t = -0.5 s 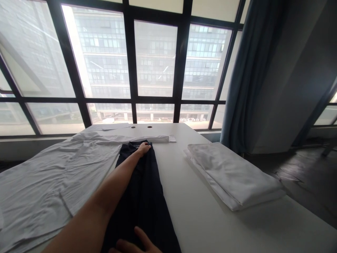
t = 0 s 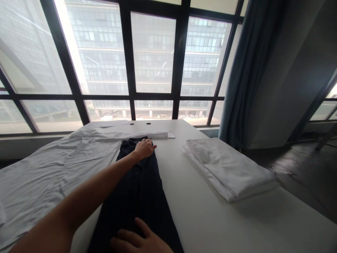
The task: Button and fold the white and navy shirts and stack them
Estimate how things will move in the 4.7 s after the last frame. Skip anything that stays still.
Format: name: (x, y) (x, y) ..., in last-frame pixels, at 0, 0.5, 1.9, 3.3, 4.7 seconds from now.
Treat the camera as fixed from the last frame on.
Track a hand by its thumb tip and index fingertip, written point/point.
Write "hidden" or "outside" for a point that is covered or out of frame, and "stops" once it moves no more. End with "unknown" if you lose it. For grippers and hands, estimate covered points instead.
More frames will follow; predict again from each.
navy shirt: (138, 197) (140, 193) (131, 234) (99, 241) (135, 195)
left hand: (156, 146)/(154, 142) (158, 154)/(157, 147) outside/(132, 238) unknown

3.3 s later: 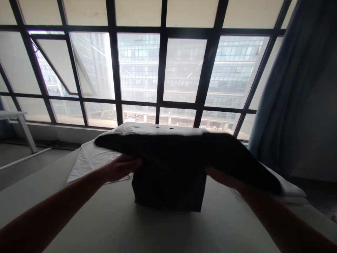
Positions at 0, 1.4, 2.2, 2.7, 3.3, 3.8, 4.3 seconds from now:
navy shirt: (170, 169) (164, 178) (164, 178) (164, 178) (164, 178) (164, 178) (171, 186)
right hand: (199, 168)/(195, 176) (180, 154)/(181, 154) (166, 191)/(170, 176) (166, 161)/(170, 155) (173, 165)/(178, 158) (169, 185)/(173, 173) (186, 187)/(185, 172)

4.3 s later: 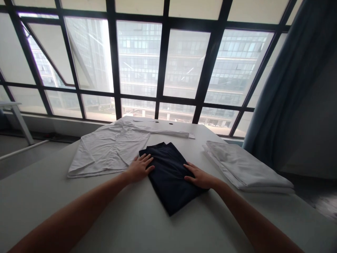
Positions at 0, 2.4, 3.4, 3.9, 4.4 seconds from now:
navy shirt: (171, 176) (237, 161) (264, 151) (242, 154) (233, 153)
right hand: (185, 178)/(184, 165) (234, 148)/(238, 149) (284, 136)/(290, 129) (209, 142)/(211, 144) (243, 149)/(239, 143)

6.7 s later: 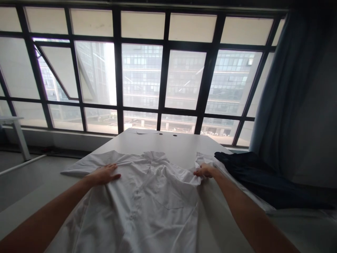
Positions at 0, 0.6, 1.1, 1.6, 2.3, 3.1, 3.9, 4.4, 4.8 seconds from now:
white button-up shirt: (147, 197) (169, 198) (182, 192) (178, 194) (186, 204) (186, 218) (182, 211) (181, 212) (182, 214)
left hand: (121, 176)/(119, 168) (139, 178)/(139, 170) (153, 167)/(152, 162) (152, 177)/(152, 170) (136, 211)/(131, 210) outside/(161, 229) (175, 185)/(175, 184) (177, 181)/(176, 186) (177, 182)/(176, 187)
right hand: (194, 174)/(198, 171) (229, 133)/(230, 128) (212, 161)/(213, 155) unknown

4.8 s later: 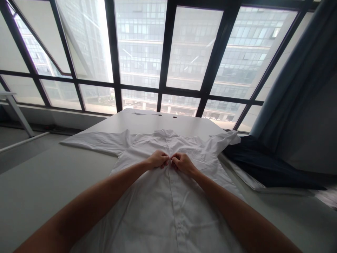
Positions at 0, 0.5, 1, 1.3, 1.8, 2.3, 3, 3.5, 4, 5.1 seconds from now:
white button-up shirt: (171, 186) (171, 186) (171, 186) (171, 186) (171, 187) (170, 178) (170, 179) stops
left hand: (169, 158)/(168, 163) (170, 158)/(167, 163) (169, 158)/(167, 163) (169, 158)/(168, 159) (166, 159)/(166, 157) (167, 151)/(166, 150) (171, 148)/(167, 152) (169, 147)/(167, 151) (170, 146)/(169, 151) (173, 146)/(170, 151)
right hand: (174, 159)/(171, 160) (171, 160)/(170, 162) (172, 159)/(171, 162) (172, 159)/(172, 163) (170, 157)/(172, 163) (172, 151)/(172, 149) (172, 146)/(172, 147) (170, 149)/(169, 150) (172, 149)/(170, 149) (169, 149)/(169, 150)

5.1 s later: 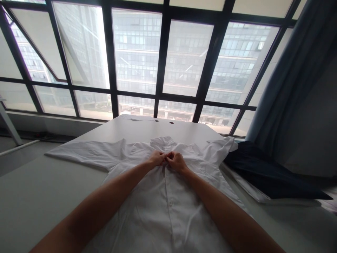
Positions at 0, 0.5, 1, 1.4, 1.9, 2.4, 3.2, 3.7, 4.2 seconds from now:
white button-up shirt: (167, 193) (167, 195) (167, 193) (166, 192) (161, 190) (159, 184) (161, 194) (161, 194) (161, 197)
left hand: (170, 154)/(167, 160) (169, 154)/(167, 158) (164, 158)/(162, 154) (163, 163)/(162, 154) (153, 146)/(155, 144) (153, 143)/(155, 143) (152, 149)/(152, 148) (156, 147)/(155, 144) (158, 150)/(157, 147)
right hand: (166, 157)/(166, 158) (165, 156)/(168, 159) (169, 157)/(169, 157) (168, 159)/(175, 154) (170, 146)/(170, 148) (168, 146)/(162, 141) (172, 154)/(174, 156) (177, 147)/(176, 149) (181, 147)/(180, 150)

